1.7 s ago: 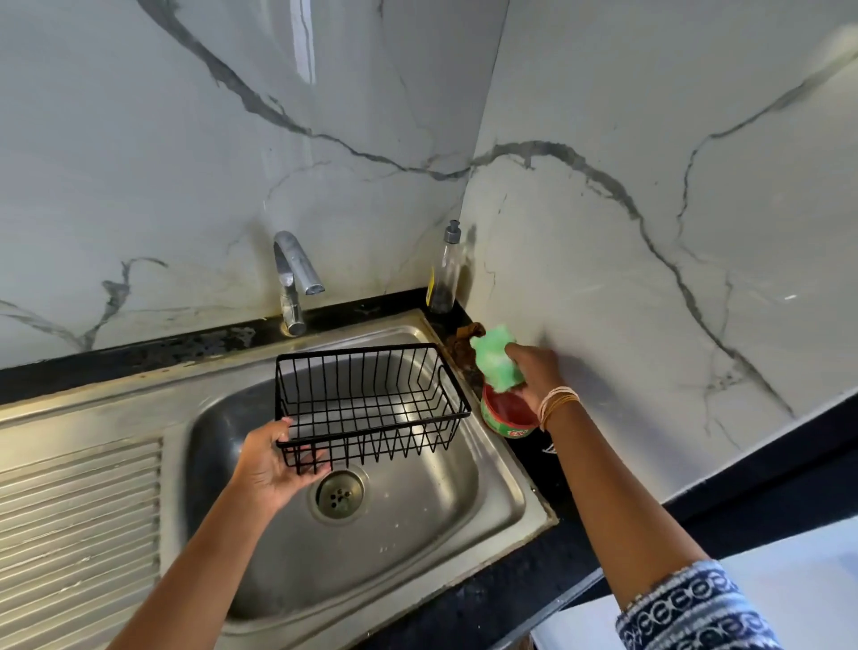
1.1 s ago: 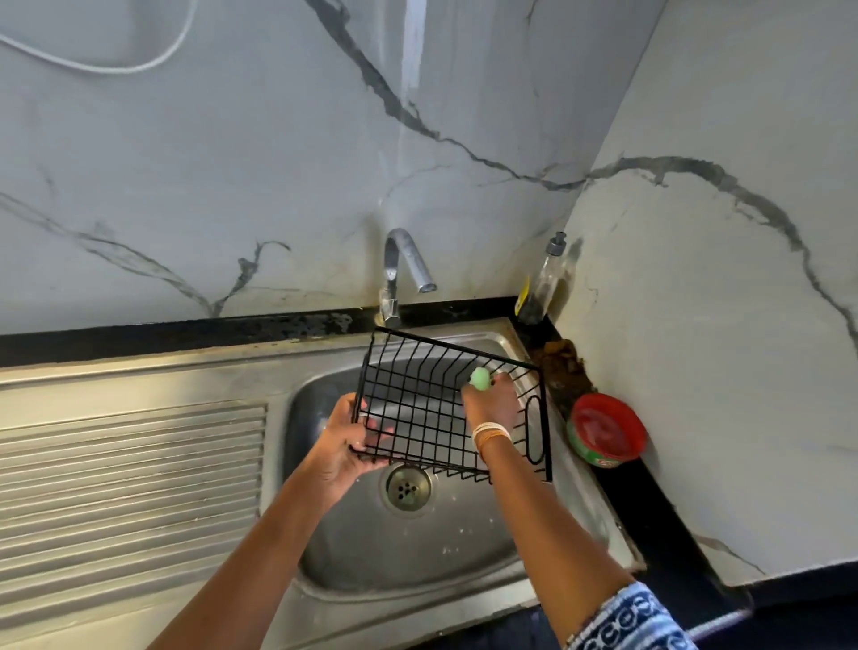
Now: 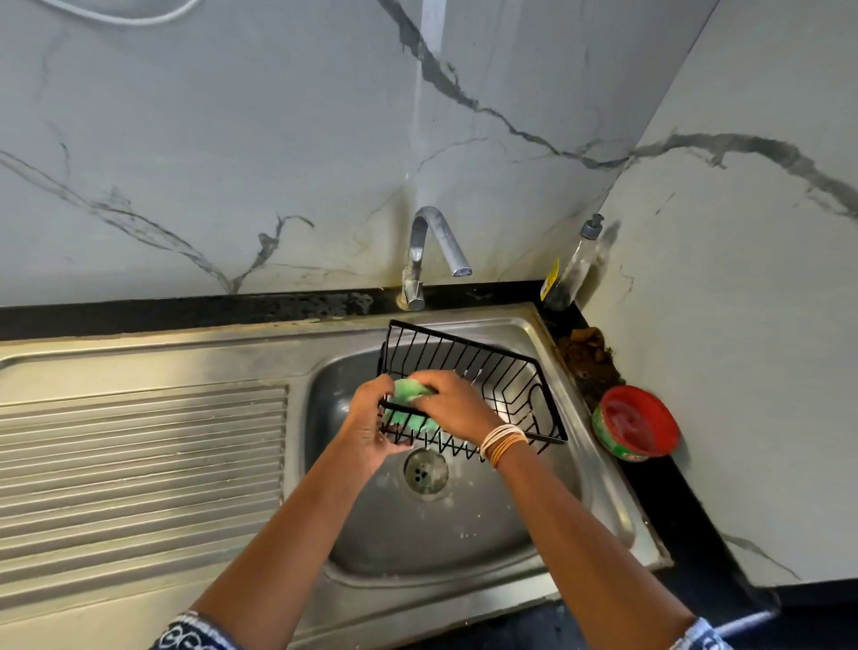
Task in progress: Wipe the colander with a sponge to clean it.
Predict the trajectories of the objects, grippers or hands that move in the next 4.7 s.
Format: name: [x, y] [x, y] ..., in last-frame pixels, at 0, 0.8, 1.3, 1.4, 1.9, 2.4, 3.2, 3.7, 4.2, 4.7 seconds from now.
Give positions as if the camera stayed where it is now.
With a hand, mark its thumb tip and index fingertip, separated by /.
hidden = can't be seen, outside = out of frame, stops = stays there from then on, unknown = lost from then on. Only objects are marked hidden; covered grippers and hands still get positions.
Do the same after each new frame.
black wire basket: [466, 391] [483, 420] [475, 411] [470, 413] [455, 405] [445, 397] [443, 403] [436, 411] [451, 412] [428, 421]
green sponge: [412, 401] [425, 376] [432, 360] [441, 347] [436, 359] [484, 349] [433, 361] [517, 353] [509, 320] [466, 337]
left hand: [404, 386]/[405, 388] [418, 379]/[438, 404] [393, 342]/[393, 377] [408, 339]/[391, 380] [404, 347]/[405, 376] [383, 348]/[372, 371] [380, 351]/[379, 374] [371, 353]/[363, 367] [436, 348]/[424, 394] [430, 343]/[432, 382]
right hand: [416, 396]/[407, 401] [434, 373]/[433, 369] [442, 347]/[447, 357] [453, 332]/[453, 347] [442, 375]/[438, 351] [495, 363]/[490, 338] [445, 374]/[440, 347] [518, 370]/[514, 354] [501, 334]/[500, 317] [486, 359]/[466, 323]

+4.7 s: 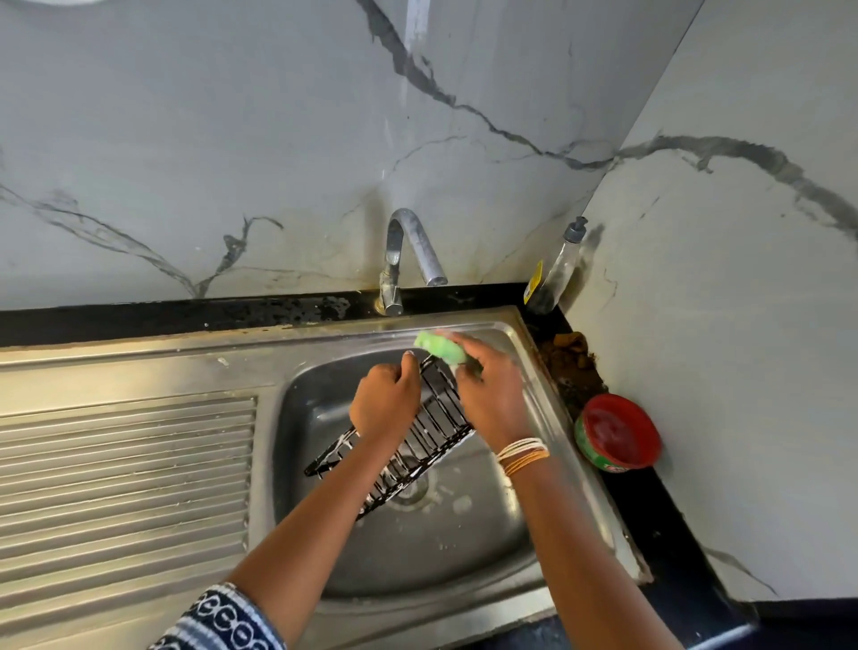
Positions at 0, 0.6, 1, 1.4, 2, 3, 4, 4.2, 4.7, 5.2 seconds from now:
black wire basket: [401, 438] [399, 446] [406, 436] [412, 438] [409, 442] [415, 418] [410, 421] [407, 423] [415, 423] [428, 419]
green sponge: [441, 348] [442, 376] [431, 405] [441, 402] [435, 396] [449, 352] [459, 386] [428, 411] [422, 439] [486, 388]
left hand: [404, 354]/[405, 396] [410, 351]/[413, 399] [397, 352]/[395, 388] [392, 352]/[386, 382] [394, 357]/[383, 388] [423, 331]/[411, 380] [392, 347]/[377, 392] [389, 351]/[371, 397] [398, 360]/[376, 407] [375, 362]/[366, 377]
right hand: [463, 372]/[441, 334] [480, 394]/[456, 355] [476, 423]/[443, 388] [477, 439]/[449, 392] [463, 405]/[443, 368] [458, 362]/[449, 347] [472, 411]/[461, 380] [453, 441]/[425, 399] [458, 449]/[427, 435] [514, 412]/[495, 385]

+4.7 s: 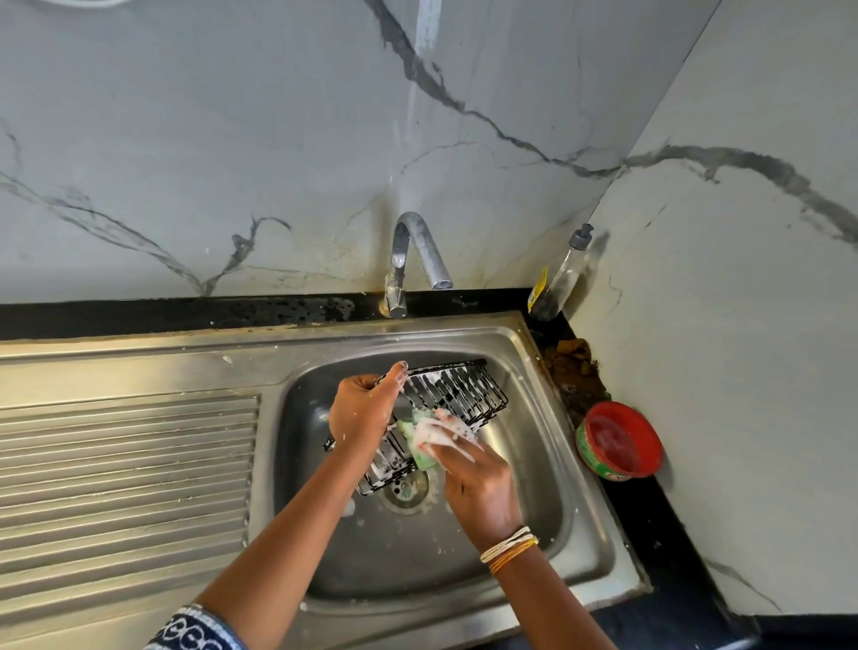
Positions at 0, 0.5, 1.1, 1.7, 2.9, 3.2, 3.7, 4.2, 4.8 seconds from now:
black wire basket: [417, 425] [430, 421] [430, 431] [431, 435] [414, 429] [412, 431] [391, 433] [381, 436] [406, 417]
green sponge: [424, 441] [488, 392] [427, 379] [418, 371] [473, 336] [487, 337] [447, 398] [444, 434] [474, 389]
left hand: [402, 362]/[379, 408] [379, 364]/[370, 379] [391, 364]/[373, 402] [396, 366]/[380, 399] [425, 353]/[414, 403] [406, 351]/[409, 403] [400, 346]/[399, 397] [400, 342]/[397, 393] [440, 336]/[412, 390]
right hand: [460, 453]/[429, 438] [516, 417]/[498, 390] [434, 382]/[439, 366] [429, 375]/[420, 365] [468, 329]/[470, 334] [486, 335]/[489, 332] [486, 424]/[447, 379] [484, 448]/[441, 420] [484, 418]/[475, 361]

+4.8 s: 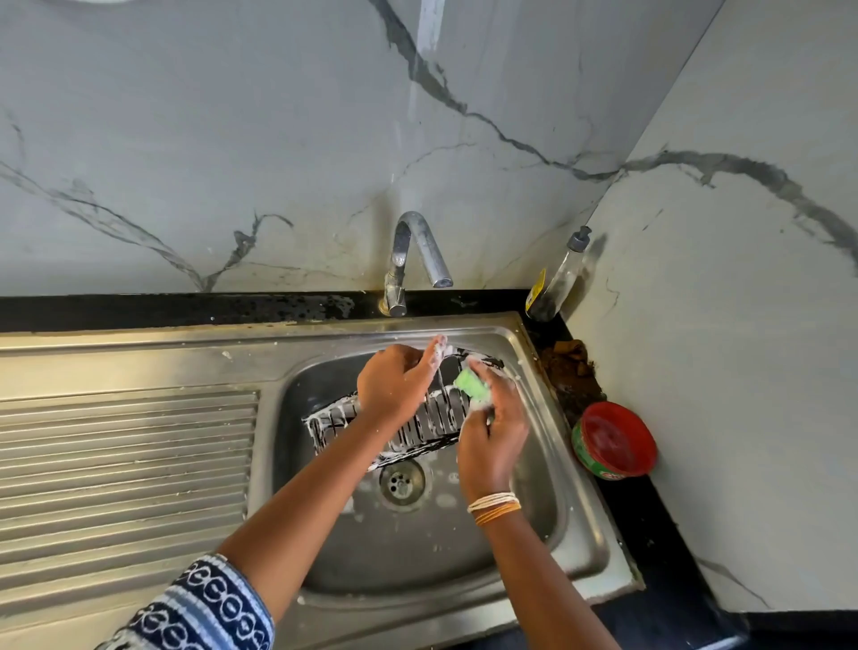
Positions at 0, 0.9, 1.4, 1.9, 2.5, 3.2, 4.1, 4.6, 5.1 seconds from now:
black wire basket: [405, 413] [404, 433] [407, 433] [406, 428] [415, 424] [426, 420] [414, 420] [428, 420] [411, 414]
green sponge: [472, 386] [448, 370] [393, 387] [472, 380] [487, 370] [444, 328] [487, 374] [409, 393] [482, 386]
left hand: [440, 334]/[411, 386] [399, 342]/[392, 366] [392, 344]/[386, 369] [387, 340]/[380, 358] [368, 340]/[376, 346] [435, 327]/[419, 366] [364, 345]/[358, 364] [350, 357]/[355, 364] [351, 354]/[362, 365]
right hand: [482, 415]/[473, 359] [482, 389]/[457, 349] [431, 410]/[398, 369] [502, 412]/[477, 367] [494, 389]/[486, 349] [459, 345]/[443, 323] [511, 398]/[480, 361] [428, 439]/[407, 384] [485, 413]/[488, 379]

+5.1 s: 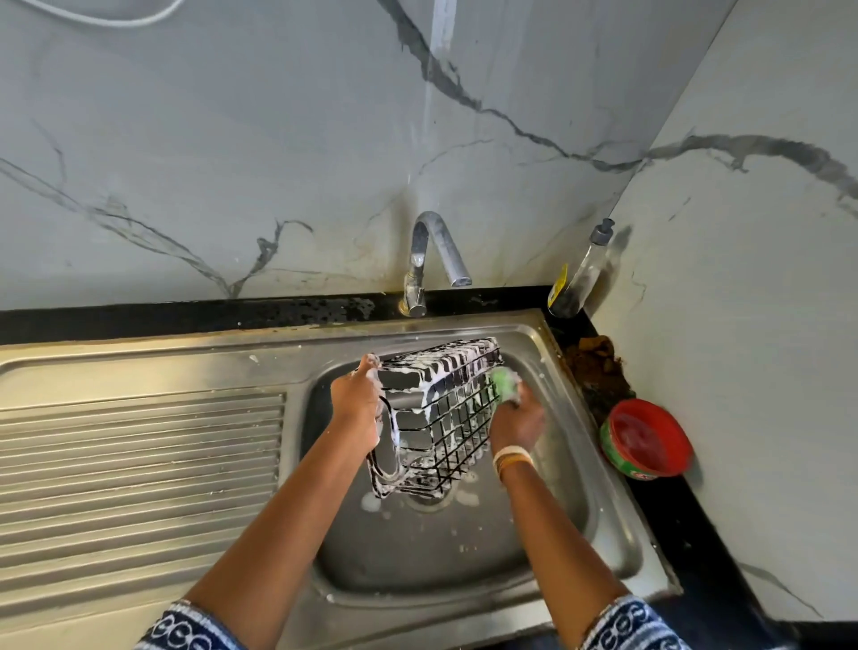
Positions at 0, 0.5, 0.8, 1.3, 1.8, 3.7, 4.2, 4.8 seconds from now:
black wire basket: [434, 414] [434, 413] [454, 396] [447, 392] [439, 396] [460, 407] [462, 399] [474, 379]
green sponge: [505, 385] [505, 350] [421, 371] [445, 375] [479, 377] hidden hidden [486, 407]
left hand: [373, 355]/[384, 366] [370, 376]/[378, 390] [372, 378]/[388, 391] [361, 385]/[383, 407] [353, 396]/[379, 414] [454, 385]/[428, 430] [394, 381]/[412, 403] [410, 404]/[407, 402]
right hand: [509, 412]/[512, 378] [514, 382]/[512, 342] [446, 400]/[428, 365] [464, 400]/[446, 369] [493, 408]/[475, 378] unknown

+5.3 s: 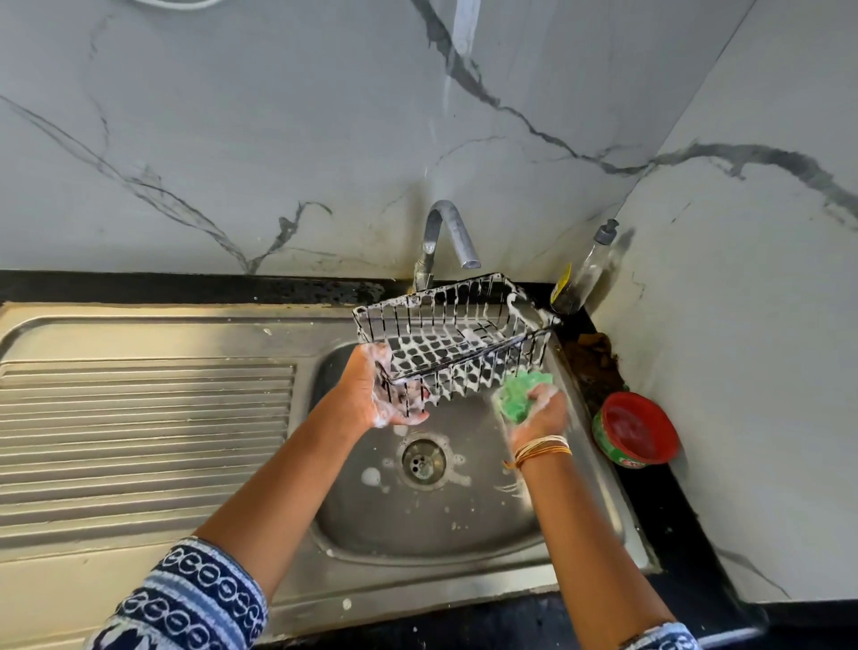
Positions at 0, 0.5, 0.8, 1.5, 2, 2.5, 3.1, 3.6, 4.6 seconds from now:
black wire basket: [454, 344] [449, 367] [448, 364] [480, 377] [485, 363] [489, 364] [483, 373] [458, 385] [463, 375]
green sponge: [523, 395] [480, 344] [489, 361] [407, 336] [405, 413] [443, 344] [407, 413] [458, 369] [398, 409]
left hand: [398, 364]/[405, 363] [385, 393]/[390, 381] [373, 388]/[390, 381] [386, 399]/[412, 388] [398, 399]/[393, 385] [389, 404]/[420, 383] [397, 393]/[414, 380] [378, 386]/[397, 370] [372, 365]/[392, 377]
right hand: [529, 391]/[524, 384] [484, 340]/[485, 331] [501, 356]/[484, 357] [410, 346]/[404, 319] [426, 403]/[403, 394] [449, 356]/[462, 343] [428, 416]/[412, 398] [494, 385]/[476, 377] [411, 420]/[403, 423]

